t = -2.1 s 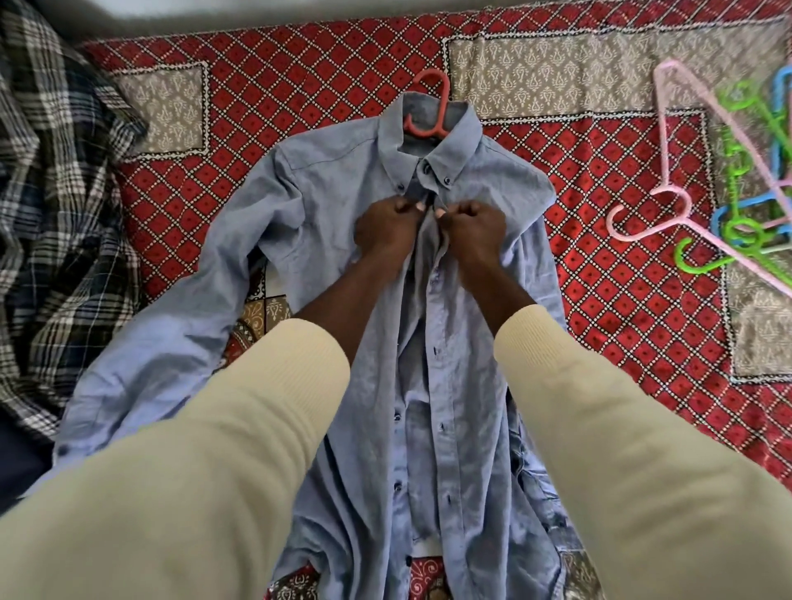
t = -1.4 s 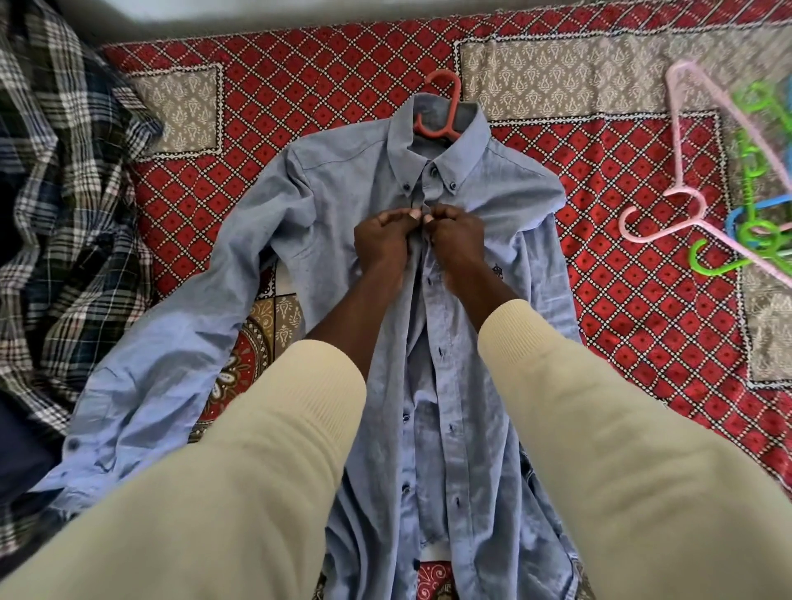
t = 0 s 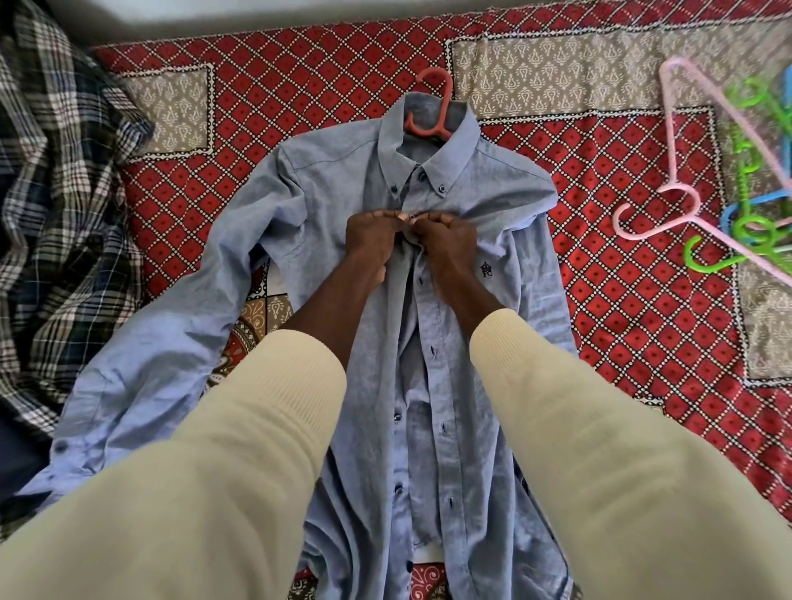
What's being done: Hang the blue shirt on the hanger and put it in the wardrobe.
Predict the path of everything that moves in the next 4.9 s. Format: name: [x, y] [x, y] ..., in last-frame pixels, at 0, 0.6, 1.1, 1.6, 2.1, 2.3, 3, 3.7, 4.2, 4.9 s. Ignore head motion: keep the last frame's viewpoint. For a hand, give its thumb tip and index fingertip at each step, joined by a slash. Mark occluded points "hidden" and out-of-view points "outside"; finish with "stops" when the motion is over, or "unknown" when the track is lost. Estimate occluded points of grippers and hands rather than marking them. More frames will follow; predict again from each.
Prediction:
blue button-up shirt: [418, 346] [420, 348] [415, 345] [409, 349] [416, 348] [423, 355] [417, 362] [416, 358] [428, 363] [425, 360]
left hand: [409, 224]/[409, 220] [402, 219]/[393, 214] [371, 306]/[370, 316] [330, 302]/[329, 281] [385, 318]/[390, 312] [406, 345]/[407, 349] [354, 286]/[363, 290] [393, 295]/[398, 300] [392, 298]/[398, 297] [419, 298]/[422, 300]
right hand: [411, 232]/[409, 229] [420, 226]/[423, 226] [430, 295]/[430, 291] [436, 288]/[430, 289] [434, 288]/[433, 290] [435, 285]/[434, 284] [430, 307]/[424, 309] [420, 302]/[418, 301] [421, 301]/[418, 304] [425, 301]/[425, 304]

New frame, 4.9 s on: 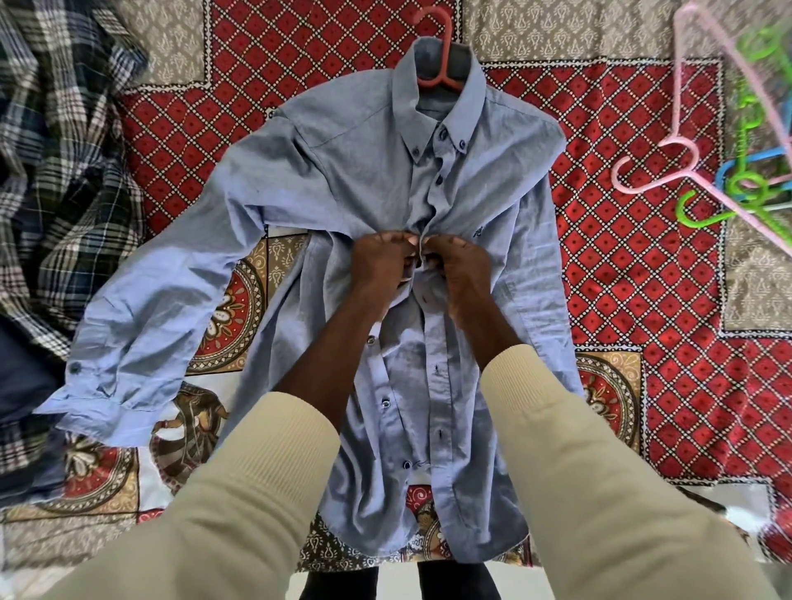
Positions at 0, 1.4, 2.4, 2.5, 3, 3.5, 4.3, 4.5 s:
blue button-up shirt: [421, 303] [414, 299] [407, 288] [409, 290] stops
left hand: [418, 243]/[420, 244] [388, 225]/[392, 238] [412, 315]/[410, 316] [413, 319]/[412, 321] [409, 318]/[410, 319] [412, 321]/[411, 321] [403, 321]/[401, 327] [393, 322]/[398, 324]
right hand: [423, 246]/[423, 248] [427, 244]/[430, 244] [424, 325]/[421, 325] [421, 323]/[421, 321] [419, 325]/[413, 315] [422, 321]/[419, 329] [410, 320]/[410, 327] [408, 324]/[410, 325]

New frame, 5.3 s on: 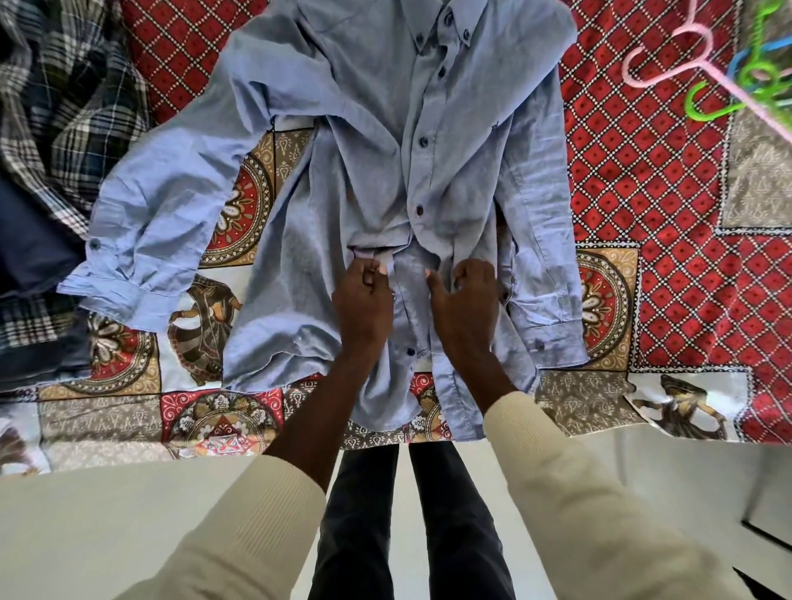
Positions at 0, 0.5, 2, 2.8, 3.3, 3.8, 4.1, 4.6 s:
blue button-up shirt: [408, 186] [412, 187] [415, 190] [416, 188] [414, 189] [411, 202] stops
left hand: [376, 267]/[381, 270] [407, 315]/[410, 317] [428, 291]/[431, 292] [431, 285]/[433, 288] [435, 275]/[423, 293] [408, 288]/[416, 288] [408, 288]/[415, 281] [418, 298]/[401, 268]
right hand: [430, 273]/[453, 277] [457, 288]/[452, 274] [440, 293]/[433, 291] [442, 286]/[431, 295] [429, 288]/[428, 304] [431, 293]/[426, 293] stops

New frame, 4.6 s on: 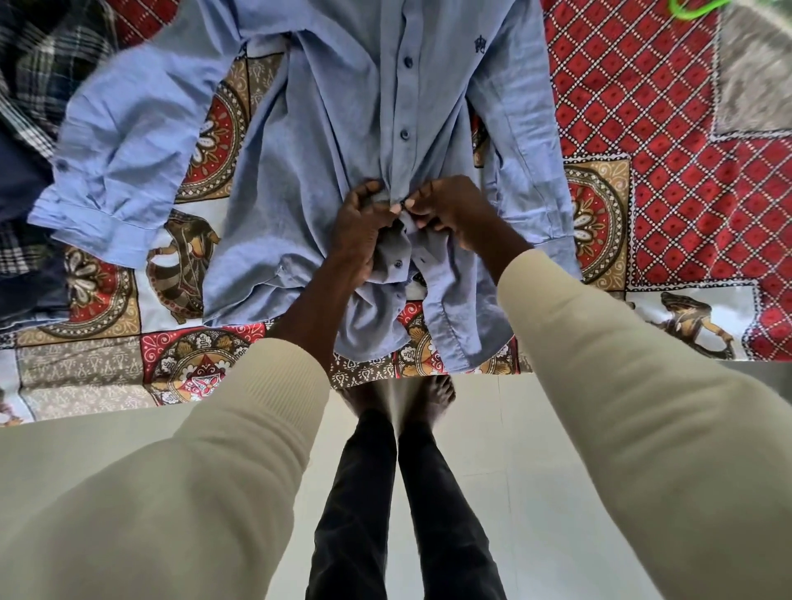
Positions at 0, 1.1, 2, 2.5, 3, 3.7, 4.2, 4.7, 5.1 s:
blue button-up shirt: [386, 114] [384, 123] [383, 123] [387, 125] [383, 126] stops
left hand: [402, 219]/[383, 191] [396, 279]/[402, 279] [398, 273]/[400, 274] [398, 275]/[398, 273] [395, 269]/[398, 276] [362, 260]/[355, 261] [367, 344]/[359, 365] [383, 328]/[386, 321] [384, 337]/[382, 323]
right hand: [416, 210]/[414, 209] [406, 281]/[404, 273] [409, 281]/[405, 274] [407, 274]/[404, 284] [407, 272]/[409, 277] [420, 277]/[430, 279] [455, 308]/[446, 308] [435, 322]/[428, 322] [436, 337]/[426, 329]

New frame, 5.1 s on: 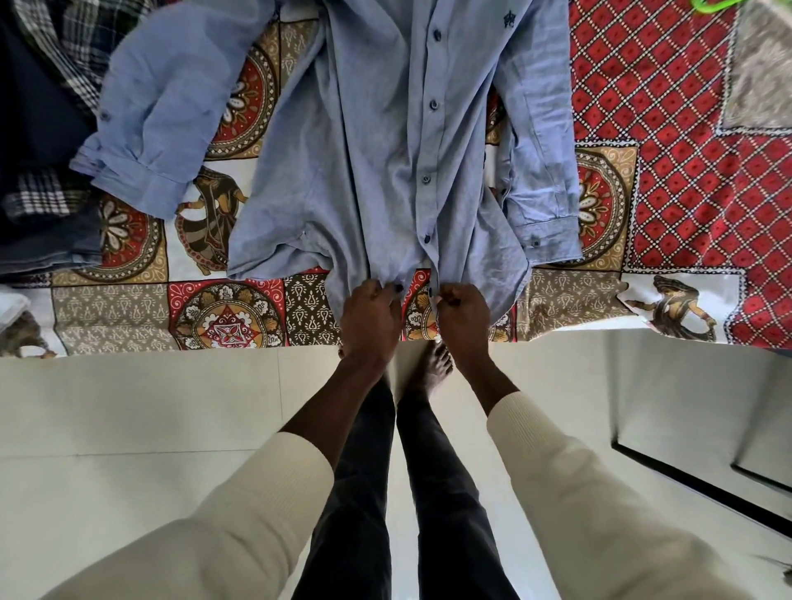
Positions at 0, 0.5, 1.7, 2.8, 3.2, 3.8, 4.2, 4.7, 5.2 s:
blue button-up shirt: [406, 101] [406, 103] [407, 103] [409, 104] [410, 106] [409, 106] [409, 104] [406, 103] [414, 149]
left hand: [394, 299]/[392, 287] [392, 289]/[396, 284] [414, 292]/[419, 294] [406, 291]/[412, 290] [408, 285]/[416, 286] [419, 287]/[416, 292] [409, 289]/[412, 283] [410, 289]/[394, 275] [347, 124]/[341, 101]
right hand: [441, 304]/[433, 296] [428, 298]/[426, 289] [427, 298]/[422, 297] [423, 294]/[416, 289] [423, 290]/[417, 287] [415, 293]/[418, 299] [415, 287]/[415, 291] [428, 288]/[435, 280] [497, 118]/[494, 105]

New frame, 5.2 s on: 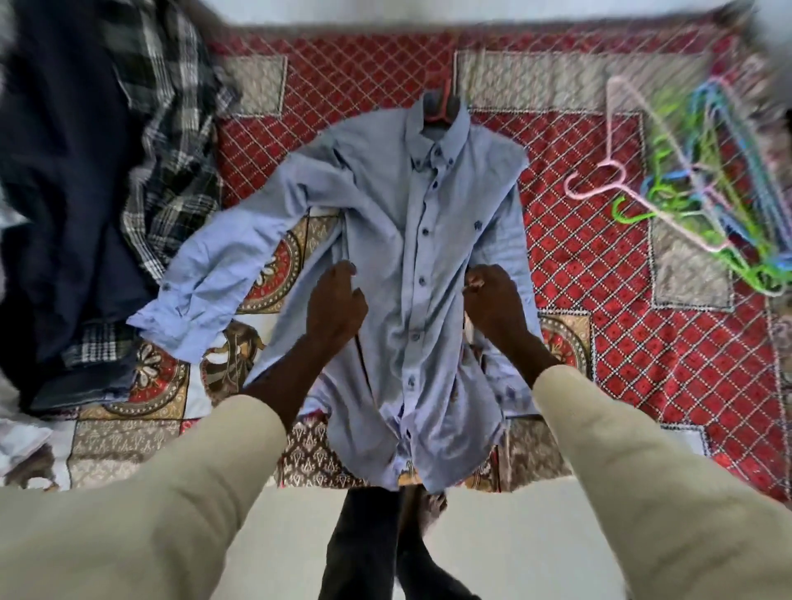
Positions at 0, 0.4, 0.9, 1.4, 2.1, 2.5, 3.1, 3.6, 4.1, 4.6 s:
blue button-up shirt: [408, 291] [408, 291] [416, 287] [414, 260] hidden hidden hidden hidden hidden hidden
orange-red plastic hanger: [443, 109] [443, 109] [446, 107] [449, 78] hidden hidden hidden hidden hidden hidden
left hand: [353, 291]/[349, 273] [385, 134]/[387, 137] [423, 119]/[429, 105] [417, 75]/[414, 84] unknown
right hand: [470, 291]/[468, 281] [470, 177]/[471, 153] [467, 210]/[479, 178] [509, 152]/[512, 130] unknown

